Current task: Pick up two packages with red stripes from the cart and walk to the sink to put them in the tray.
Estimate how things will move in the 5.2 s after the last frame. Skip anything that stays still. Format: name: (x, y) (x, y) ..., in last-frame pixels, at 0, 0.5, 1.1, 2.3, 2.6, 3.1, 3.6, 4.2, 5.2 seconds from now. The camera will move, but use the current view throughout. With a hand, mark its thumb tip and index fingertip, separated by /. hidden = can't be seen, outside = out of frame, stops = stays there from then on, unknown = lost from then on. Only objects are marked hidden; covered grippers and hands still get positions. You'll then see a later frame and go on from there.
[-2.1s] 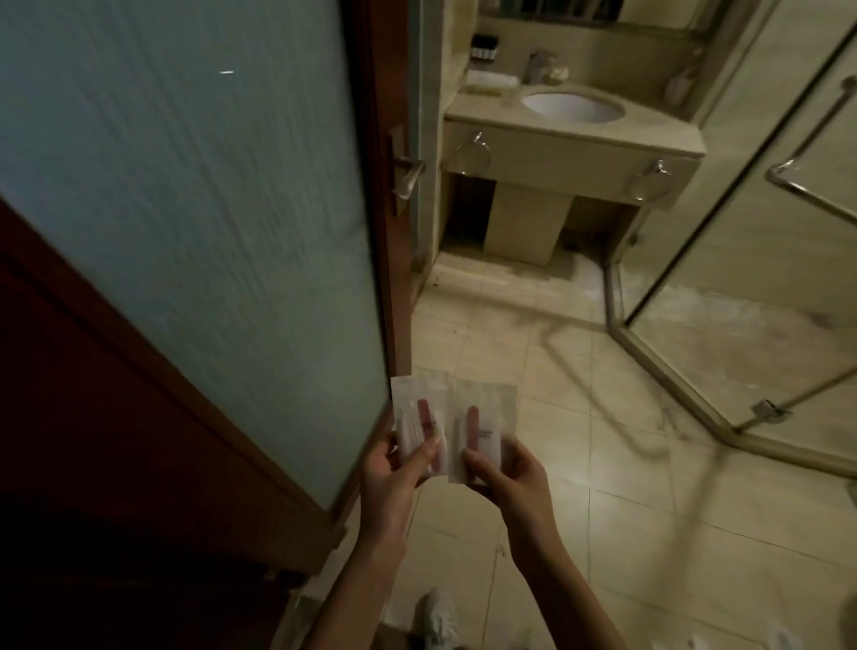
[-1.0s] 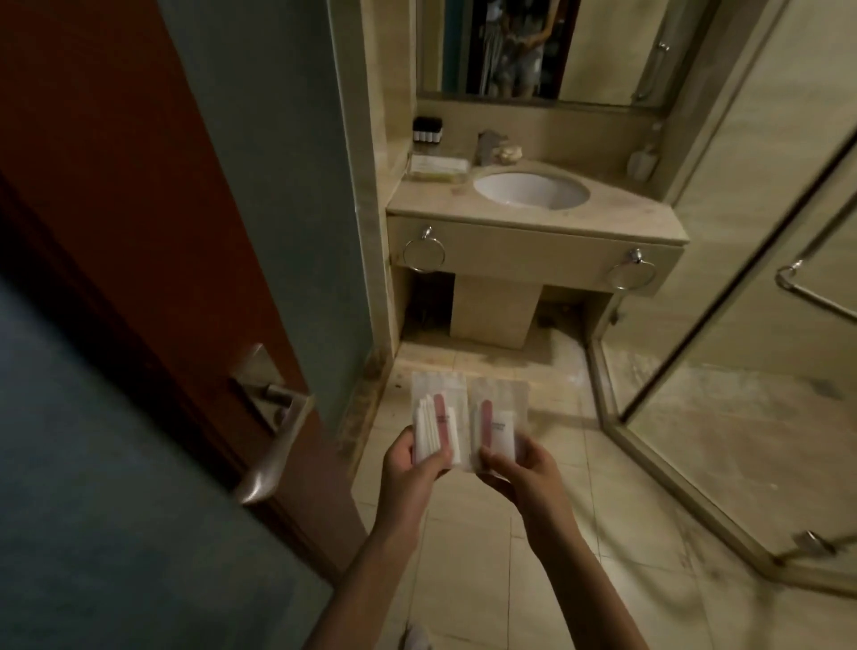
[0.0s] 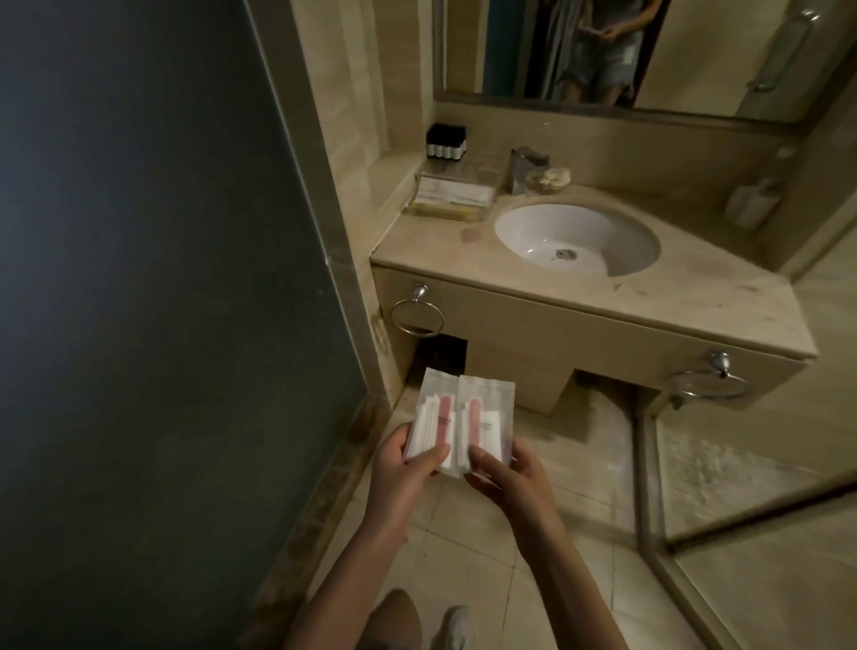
white package with red stripe: (437, 421) (439, 296) (436, 214) (439, 170) (448, 172) (433, 172) (430, 177) (432, 183) (440, 176)
white package with red stripe: (486, 423) (473, 297) (460, 208) (459, 168) (475, 173) (471, 184) (465, 192) stops
left hand: (453, 443)/(435, 415) (450, 308)/(438, 306) (443, 225)/(435, 227) (444, 175)/(438, 178) (451, 180)/(446, 183) (435, 180)/(432, 181) (430, 194)/(428, 181) (433, 197)/(431, 192) (440, 187)/(438, 189)
right hand: (472, 447)/(476, 427) (464, 319)/(466, 310) (455, 226)/(457, 222) (458, 179)/(459, 178) (471, 185)/(474, 183) (473, 187)/(479, 195) (463, 196)/(472, 200) (466, 200)/(465, 201) (467, 210)/(462, 206)

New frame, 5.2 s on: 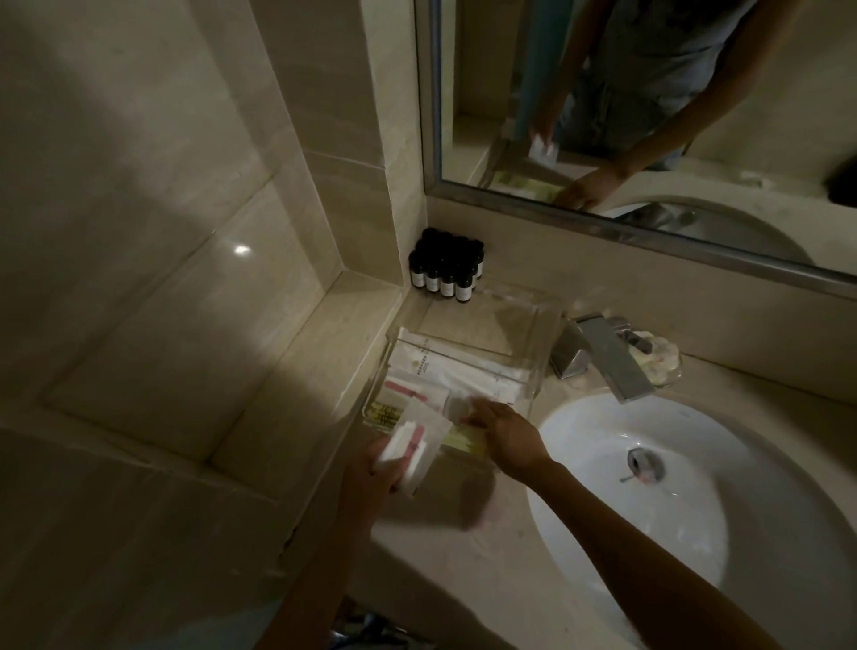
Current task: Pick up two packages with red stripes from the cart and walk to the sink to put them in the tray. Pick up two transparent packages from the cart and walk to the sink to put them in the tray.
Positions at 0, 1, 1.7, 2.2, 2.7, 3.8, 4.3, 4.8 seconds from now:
white package with red stripe: (412, 445) (464, 403) (475, 403) (477, 401) (473, 399) (471, 410) stops
white package with red stripe: (469, 411) (498, 418) hidden hidden hidden hidden hidden hidden
left hand: (415, 458)/(412, 443) (447, 415)/(448, 388) (436, 403)/(455, 391) (452, 418)/(473, 398) (459, 418)/(473, 401) (439, 484)/(430, 447) (387, 543)/(375, 518) outside
right hand: (475, 434)/(466, 412) (505, 389)/(492, 366) (505, 395)/(501, 387) (492, 402)/(493, 393) (483, 426)/(471, 410) (484, 478)/(484, 469) (421, 539)/(418, 524) outside

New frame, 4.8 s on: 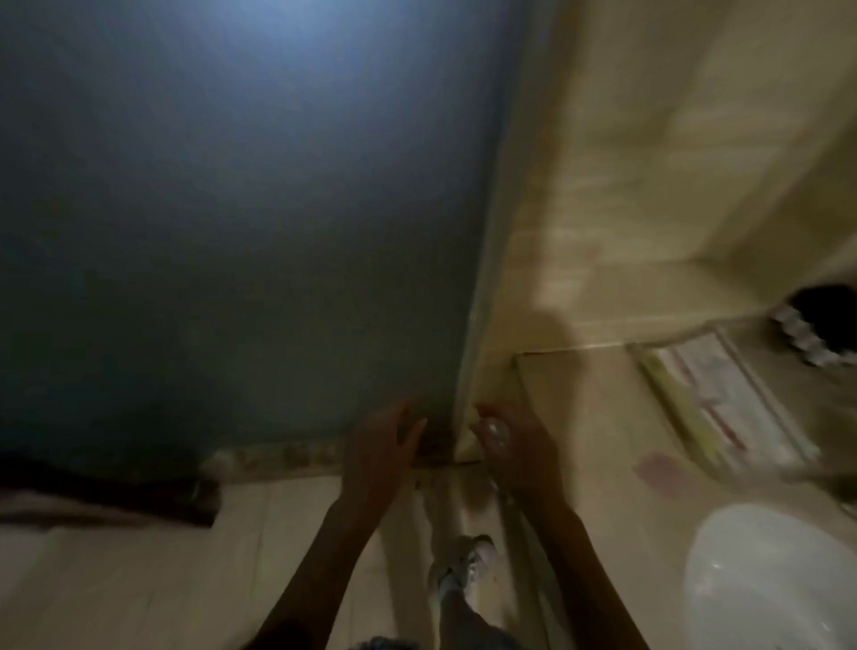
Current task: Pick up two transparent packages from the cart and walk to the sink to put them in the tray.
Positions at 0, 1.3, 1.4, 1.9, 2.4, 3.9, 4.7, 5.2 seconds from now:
left hand: (420, 419)/(415, 400) outside outside outside outside outside unknown
right hand: (474, 425)/(473, 412) outside outside outside outside outside unknown

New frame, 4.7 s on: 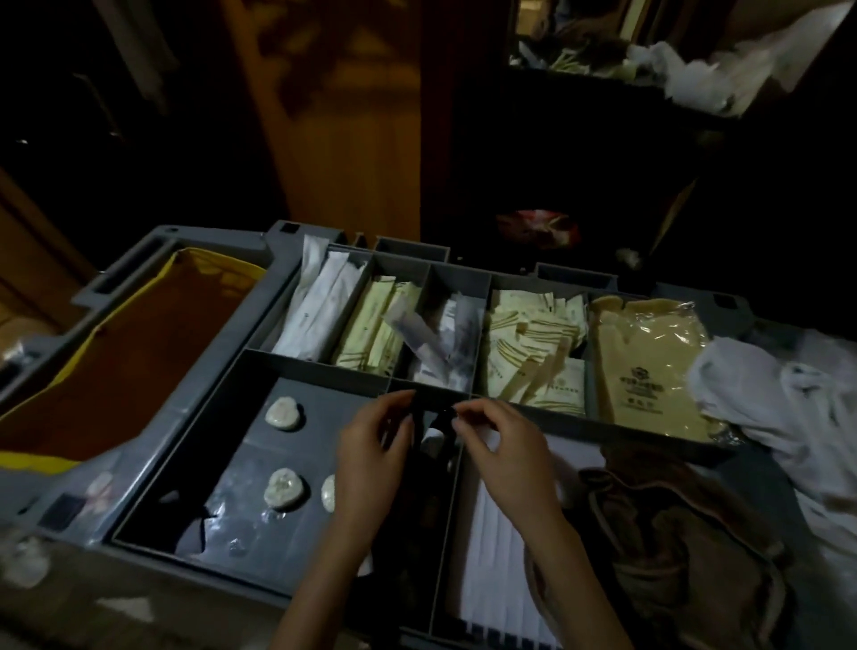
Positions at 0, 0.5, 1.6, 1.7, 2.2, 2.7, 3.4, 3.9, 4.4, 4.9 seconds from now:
translucent razor package: (418, 336) (411, 335) (439, 327) (438, 326) (398, 330) (370, 321) (373, 339) stops
left hand: (408, 417)/(415, 395) (373, 351)/(380, 332) (378, 356)/(381, 329) (381, 355)/(381, 326) (390, 362)/(387, 317) (361, 333)/(367, 314) (362, 336)/(375, 336) stops
right hand: (454, 419)/(452, 410) (407, 348)/(426, 318) (438, 332)/(439, 320) (437, 333)/(441, 319) (409, 341)/(404, 329) (381, 351)/(403, 320) (385, 355)/(391, 339) (438, 334)/(456, 310) (453, 349)/(470, 320) (421, 349)/(441, 318)

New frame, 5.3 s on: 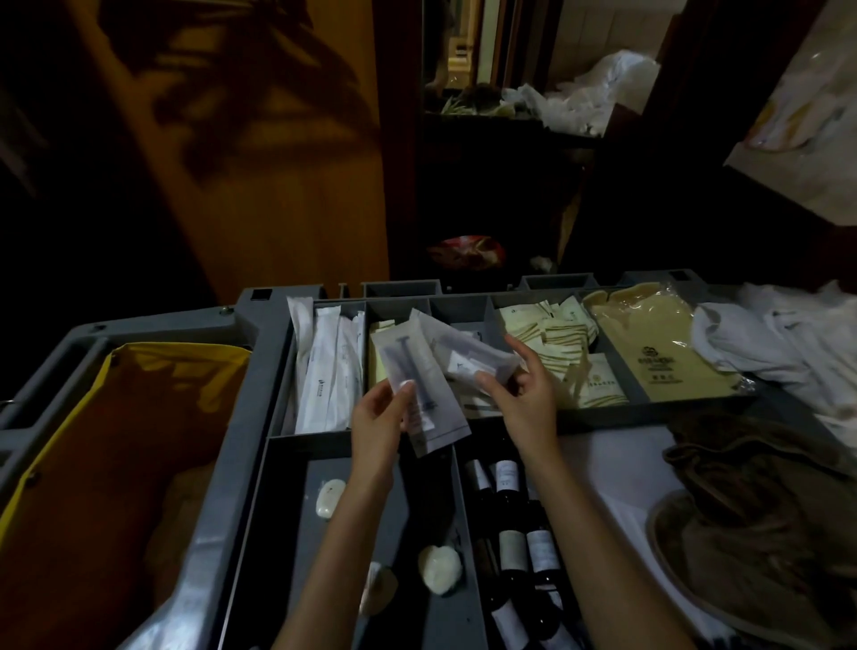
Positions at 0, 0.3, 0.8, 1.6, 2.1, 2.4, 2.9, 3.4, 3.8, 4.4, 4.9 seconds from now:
translucent razor package: (419, 386) (417, 381) (428, 378) (520, 411) outside outside hidden hidden hidden hidden hidden
translucent razor package: (466, 355) (471, 349) (469, 352) (635, 417) outside hidden hidden hidden hidden hidden hidden
left hand: (411, 384)/(420, 381) (410, 382)/(416, 383) (437, 396)/(427, 366) (526, 434)/(528, 423) outside outside unknown
right hand: (478, 375)/(505, 338) (488, 381)/(505, 345) (490, 391)/(491, 368) (642, 471)/(628, 438) outside unknown

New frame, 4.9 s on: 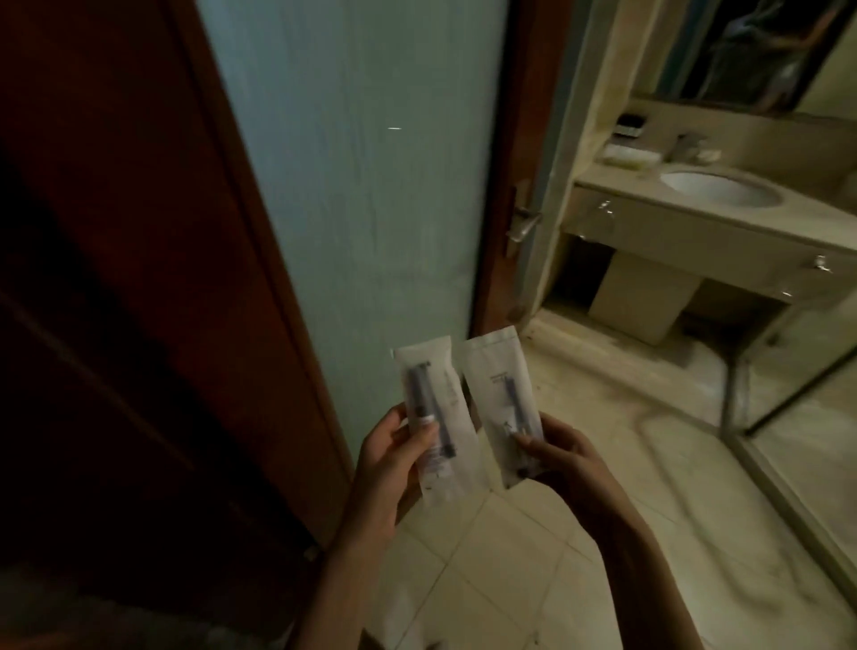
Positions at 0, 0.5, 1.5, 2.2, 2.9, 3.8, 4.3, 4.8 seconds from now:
translucent razor package: (439, 418) (550, 388) (606, 253) (646, 199) (631, 161) (620, 146) (621, 143) (633, 140)
translucent razor package: (506, 403) (613, 394) (672, 276) (703, 180) (673, 125) (648, 125) (651, 128) (657, 133)
left hand: (437, 430)/(437, 408) (547, 384)/(547, 372) (605, 255)/(602, 249) (660, 195)/(652, 206) (643, 157)/(629, 157) (631, 140)/(624, 143) (626, 140)/(618, 142) (628, 142)/(627, 139)
right hand: (515, 436)/(502, 412) (624, 405)/(602, 404) (669, 274)/(663, 279) (703, 180)/(700, 180) (673, 131)/(677, 129) (648, 127)/(646, 123) (653, 128)/(654, 126) (659, 135)/(659, 132)

